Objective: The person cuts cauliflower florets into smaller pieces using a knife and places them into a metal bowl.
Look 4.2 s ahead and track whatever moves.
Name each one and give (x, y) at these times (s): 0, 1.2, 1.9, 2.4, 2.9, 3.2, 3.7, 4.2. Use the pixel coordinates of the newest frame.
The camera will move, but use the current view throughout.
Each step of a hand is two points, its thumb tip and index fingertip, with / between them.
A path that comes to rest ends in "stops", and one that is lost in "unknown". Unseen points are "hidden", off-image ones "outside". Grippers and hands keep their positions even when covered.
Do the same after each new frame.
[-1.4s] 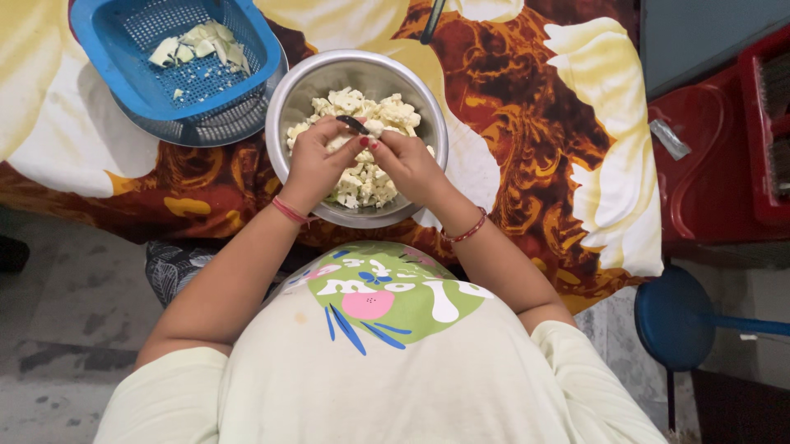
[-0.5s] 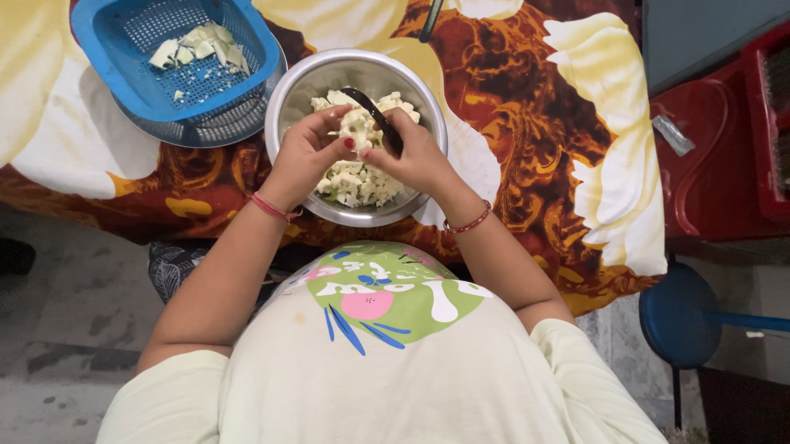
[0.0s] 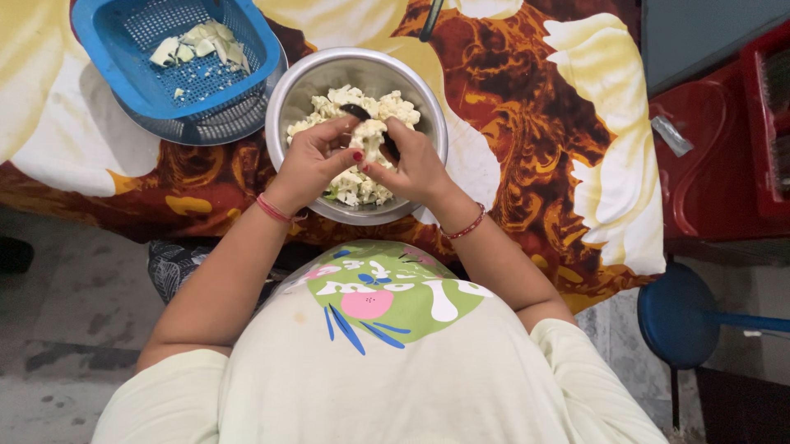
curved knife with dark handle: (384, 133) (378, 126) (378, 134) (416, 151) stops
left hand: (361, 153)/(362, 120) (367, 149)/(357, 122) (318, 98)/(323, 86) (294, 164)/(297, 128) (302, 129)/(299, 104) (348, 192)/(351, 164) (308, 164)/(301, 128) (308, 142)/(295, 130)
right hand: (362, 166)/(386, 145) (358, 154)/(386, 139) (361, 141)/(381, 152) (413, 127)/(400, 150) stops

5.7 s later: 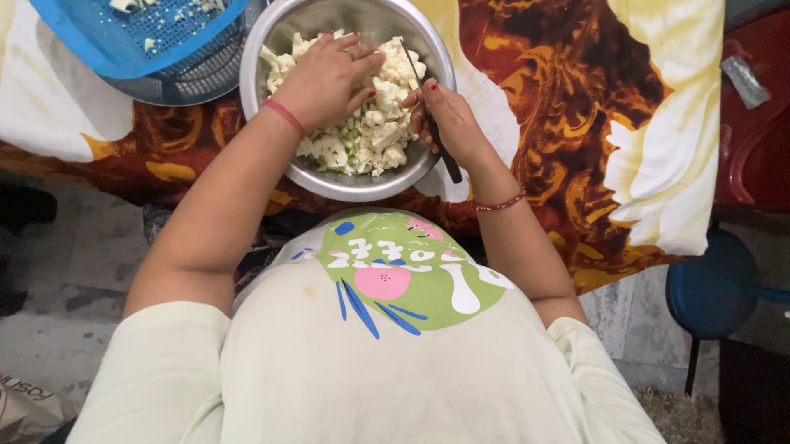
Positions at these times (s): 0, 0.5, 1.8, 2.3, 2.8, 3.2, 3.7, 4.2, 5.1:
curved knife with dark handle: (430, 116) (432, 115) (436, 118) (435, 117) (438, 117) (448, 105) (452, 110) (445, 110) (401, 89)
large cauliflower floret: hidden hidden hidden hidden hidden (404, 64) (406, 68) (391, 34) (375, 96)
left hand: (371, 89)/(380, 54) (306, 81)/(309, 71) (337, 66)/(342, 42) (372, 65)/(378, 56) (353, 95)/(356, 92) (388, 69)/(405, 45) (395, 84)/(410, 48) (379, 29)/(397, 4) (361, 114)/(376, 66)
right hand: (432, 82)/(407, 106) (436, 80)/(409, 104) (441, 80)/(413, 105) (440, 80)/(412, 105) (445, 80)/(414, 104) (474, 71)/(426, 98) (485, 75)/(431, 100) (467, 75)/(428, 89) (369, 122)/(395, 87)

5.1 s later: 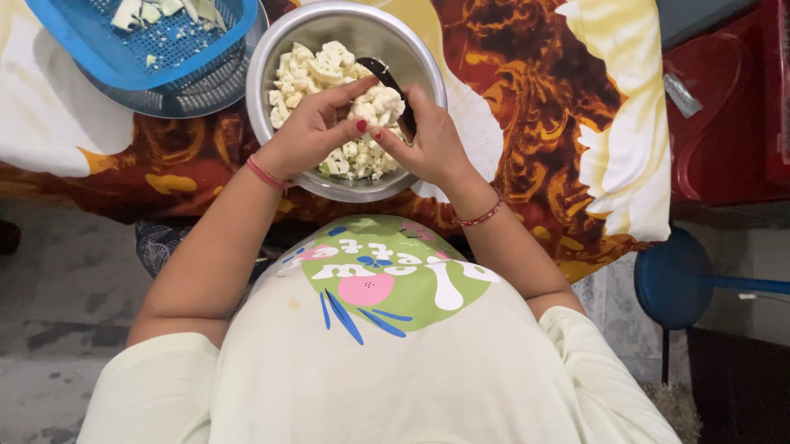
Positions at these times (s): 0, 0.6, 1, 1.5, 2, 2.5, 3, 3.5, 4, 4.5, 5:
curved knife with dark handle: (401, 100) (381, 109) (385, 106) (389, 106) (388, 111) (380, 120) (377, 120) (394, 104) (385, 122) (378, 114) (403, 107)
large cauliflower floret: (377, 107) (369, 98) (358, 103) (356, 102) (363, 111) (362, 109) (360, 113) (366, 104) (369, 110) (363, 104) (369, 107)
left hand: (364, 125)/(376, 80) (365, 115)/(360, 72) (349, 117)/(349, 78) (346, 118)/(351, 80) (349, 126)/(357, 91) (358, 120)/(354, 84) (359, 118)/(356, 84) (347, 126)/(358, 79) (357, 119)/(362, 86) (363, 119)/(357, 78) (350, 106)/(360, 91)
right hand: (373, 132)/(394, 98) (374, 116)/(389, 139) (385, 111)/(387, 134) (363, 134)/(386, 113) (362, 134)/(392, 123) (368, 125)/(386, 139) (374, 120)/(377, 146) (365, 128)/(389, 116) (368, 124)/(380, 128) (379, 111)/(390, 147) (372, 129)/(392, 105)

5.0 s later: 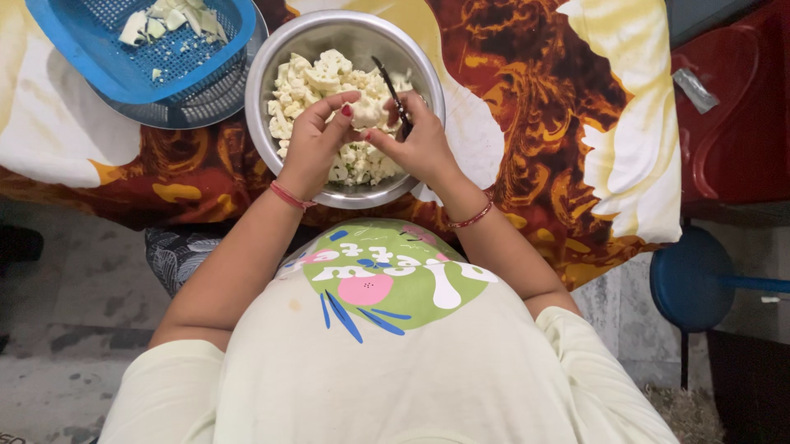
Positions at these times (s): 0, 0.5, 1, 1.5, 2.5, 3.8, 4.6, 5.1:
curved knife with dark handle: (401, 112) (402, 121) (409, 121) (401, 122) (395, 109) (431, 90) (450, 109) (399, 119)
left hand: (349, 113)/(359, 98) (363, 127)/(365, 119) (348, 119)/(362, 112) (359, 123)/(365, 130) (362, 120)/(370, 104) (358, 103)/(334, 57) (352, 114)/(366, 99) (355, 137)/(364, 114)
right hand: (371, 135)/(390, 111) (373, 136)/(376, 115) (389, 117)/(382, 108) (379, 144)/(379, 123) (370, 140)/(385, 102) (410, 96)/(411, 63) (429, 112)/(430, 101) (402, 130)/(395, 117)

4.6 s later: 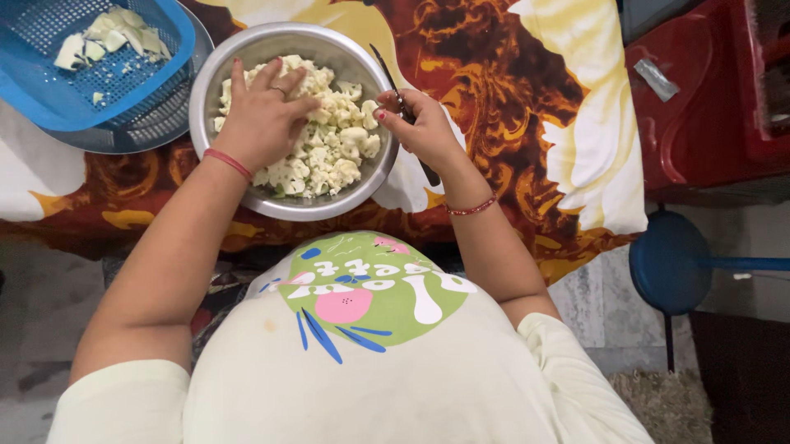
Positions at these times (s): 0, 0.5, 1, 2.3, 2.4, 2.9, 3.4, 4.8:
curved knife with dark handle: (402, 111) (352, 124) (371, 106) (337, 127) (338, 127) (345, 101) (340, 117) (383, 127)
left hand: (303, 123)/(317, 106) (308, 146)/(316, 122) (329, 135)/(322, 92) (321, 110)/(326, 117) (320, 113)/(326, 117) (323, 126)/(313, 85) (337, 136)/(275, 59) (307, 127)/(305, 105)
right hand: (381, 116)/(382, 104) (357, 136)/(348, 122) (343, 114)/(340, 99) (326, 133)/(351, 145) (329, 130)/(351, 146) (316, 140)/(352, 106) (329, 144)/(353, 129) (365, 124)/(361, 126)

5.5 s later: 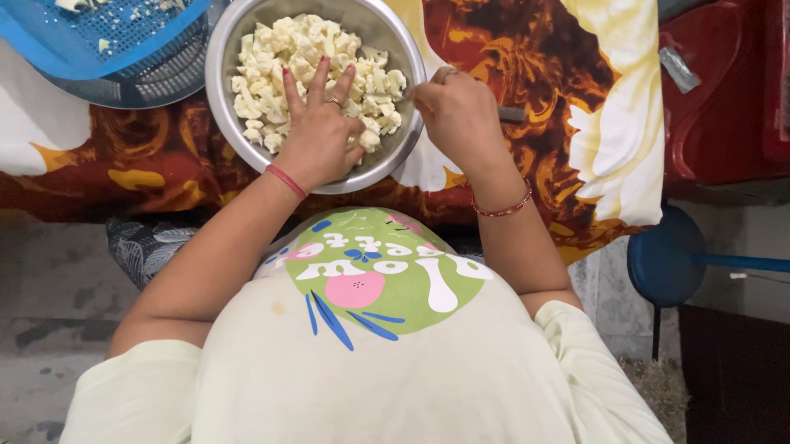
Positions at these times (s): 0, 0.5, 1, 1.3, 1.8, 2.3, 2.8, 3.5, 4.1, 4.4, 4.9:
curved knife with dark handle: (454, 106) (398, 87) (373, 85) (365, 94) (377, 93) (388, 110) (427, 83) (408, 100) (409, 118) (409, 85) (397, 101)
small cauliflower floret: (368, 141) (358, 97) (354, 97) (353, 90) hidden hidden hidden hidden hidden hidden hidden
left hand: (359, 157)/(356, 141) (348, 109)/(352, 79) (336, 100)/(355, 83) (338, 100)/(349, 92) (319, 90)/(311, 54) (299, 88)/(292, 56) (298, 93)/(299, 61) (289, 80)/(293, 47) (337, 115)/(324, 85) (349, 131)/(334, 109) (348, 138)/(346, 121)
right hand: (416, 98)/(413, 96) (374, 112)/(393, 82) (348, 128)/(373, 88) (345, 114)/(375, 108) (375, 94)/(387, 108) (372, 111)/(358, 97) (406, 76)/(396, 68) (380, 95)/(374, 88) (388, 119)/(384, 111) (405, 93)/(407, 76) (368, 109)/(375, 97)

